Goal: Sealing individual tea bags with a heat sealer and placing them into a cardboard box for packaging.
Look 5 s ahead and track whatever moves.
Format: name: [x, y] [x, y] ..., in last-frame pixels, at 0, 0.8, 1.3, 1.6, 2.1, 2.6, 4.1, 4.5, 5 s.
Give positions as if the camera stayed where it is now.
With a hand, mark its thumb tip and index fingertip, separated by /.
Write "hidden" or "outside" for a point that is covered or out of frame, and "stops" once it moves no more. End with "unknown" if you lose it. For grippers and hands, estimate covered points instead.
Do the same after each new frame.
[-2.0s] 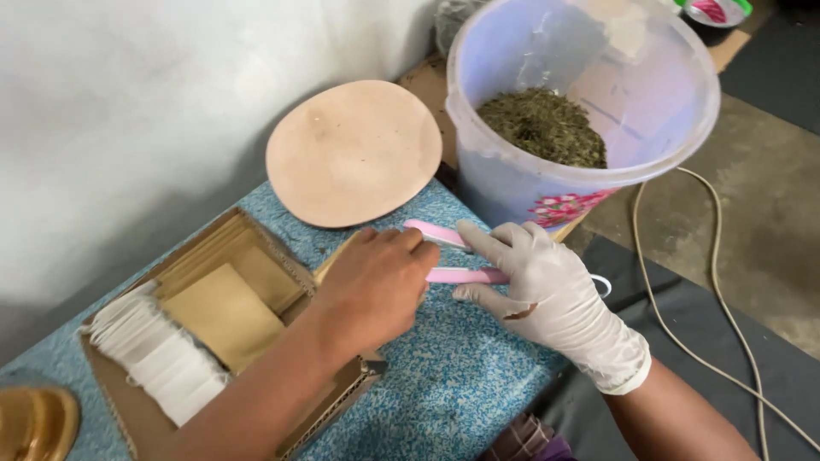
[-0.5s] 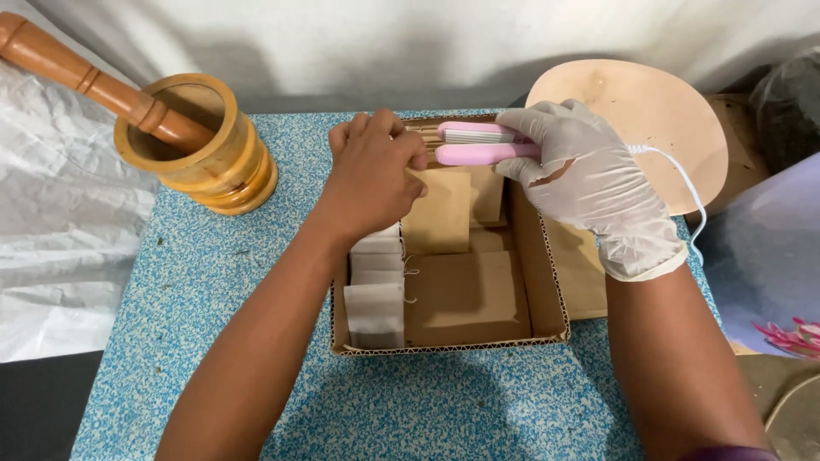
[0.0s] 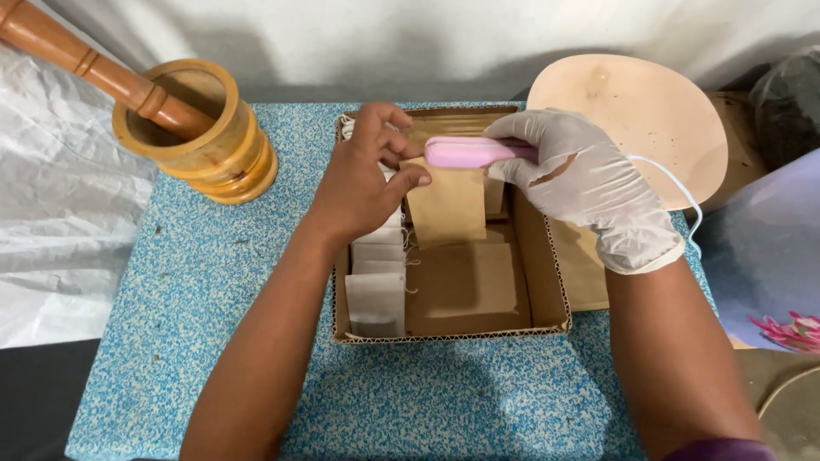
pink handheld heat sealer: [479, 152] [464, 153] [465, 154] [466, 153] [466, 155] [461, 150] [446, 157] [449, 167] [455, 165]
brown kraft paper tea pouch: [447, 202] [441, 189] [440, 189] [439, 188] [439, 189] [441, 188] [437, 187] [439, 194] [440, 196]
left hand: [428, 176]/[403, 124] [415, 175]/[399, 129] [414, 175]/[403, 131] [415, 176]/[411, 134] [413, 174]/[414, 129] [414, 173]/[413, 132] [426, 170]/[417, 161] [427, 185]/[427, 162] [430, 185]/[428, 167]
right hand: [489, 166]/[483, 136] [471, 171]/[469, 139] [471, 170]/[470, 138] [473, 167]/[469, 133] [471, 172]/[469, 141] [470, 166]/[468, 139] [457, 166]/[484, 147] [460, 180]/[497, 156] [461, 174]/[504, 157]

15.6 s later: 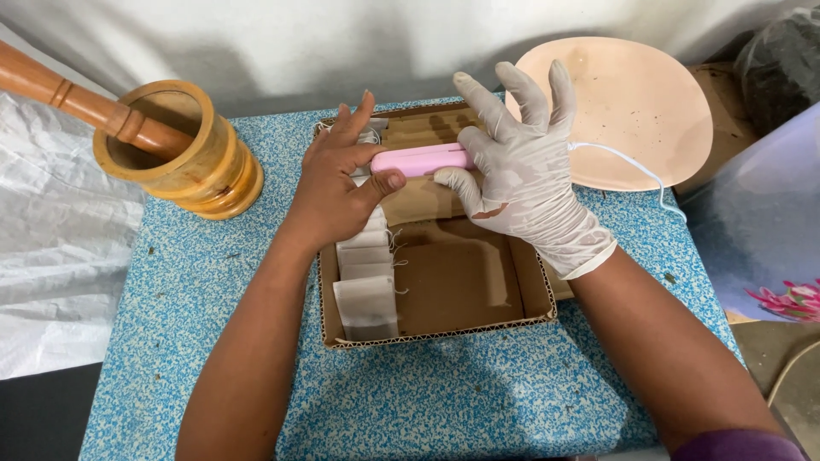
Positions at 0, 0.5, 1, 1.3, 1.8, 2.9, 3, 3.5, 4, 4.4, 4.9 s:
pink handheld heat sealer: [427, 159] [437, 144] [505, 123] [665, 169] [713, 285] [672, 256] stops
brown kraft paper tea pouch: [416, 193] [415, 198] [415, 198] [415, 198] [415, 198] [415, 198] [415, 198] [415, 198] [425, 198] [433, 164] [433, 188]
left hand: [405, 175]/[405, 159] [410, 179]/[386, 113] [448, 148]/[426, 56] [576, 178]/[595, 96] [620, 265]/[667, 233] [390, 189]/[366, 139] [390, 194]/[355, 154] [384, 201]/[366, 168] [396, 191]/[382, 168] [393, 168]/[380, 187] [411, 183]/[411, 176]
right hand: [436, 166]/[476, 155] [442, 166]/[475, 128] [493, 166]/[527, 90] [628, 208]/[676, 140] [679, 308]/[728, 274] [435, 206]/[413, 133] [423, 211]/[391, 122] [422, 208]/[418, 149] [435, 174]/[439, 166] [460, 156]/[476, 142] [463, 190]/[466, 175]

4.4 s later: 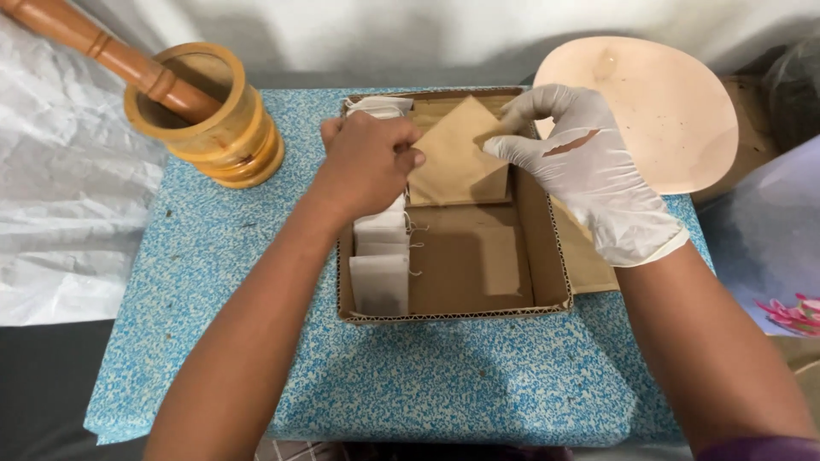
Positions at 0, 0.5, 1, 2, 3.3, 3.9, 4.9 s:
brown kraft paper tea pouch: [457, 151] [453, 176] [451, 172] [446, 171] [448, 164] [451, 171] [463, 163]
left hand: [417, 152]/[403, 169] [432, 169]/[432, 162] [422, 174]/[420, 134] [413, 170]/[408, 137] [438, 181]/[421, 108] [455, 143]/[418, 63] [463, 61]/[445, 107]
right hand: [487, 144]/[505, 131] [483, 180]/[488, 165] [484, 170]/[485, 157] [467, 185]/[494, 125] [467, 177]/[493, 129] [473, 178]/[494, 129] [484, 199]/[466, 189]

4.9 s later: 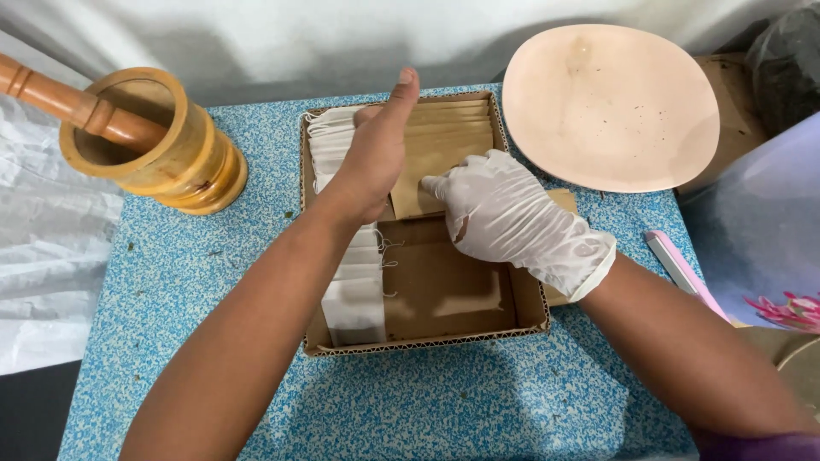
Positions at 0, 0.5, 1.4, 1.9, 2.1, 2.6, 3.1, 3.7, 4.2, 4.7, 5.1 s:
brown kraft paper tea pouch: [432, 173] [435, 170] [433, 175] [424, 181] [416, 180] [436, 174] [437, 180] [439, 180] [434, 187] stops
left hand: [410, 73]/[403, 118] [412, 73]/[405, 113] [406, 73]/[390, 83] [353, 146]/[372, 143] [386, 195]/[365, 161] [414, 167]/[383, 135] [412, 173]/[381, 140] [411, 176]/[379, 142] [396, 182]/[369, 149] [382, 218]/[376, 167] [339, 261]/[371, 249]
right hand: [455, 211]/[436, 200] [456, 215]/[444, 204] [459, 223]/[431, 203] [440, 237]/[399, 222] [426, 241]/[396, 227] [452, 243]/[415, 226] [459, 242]/[437, 234] [461, 245]/[449, 239] [442, 262]/[423, 247] [443, 250]/[397, 241] [432, 259]/[372, 253]

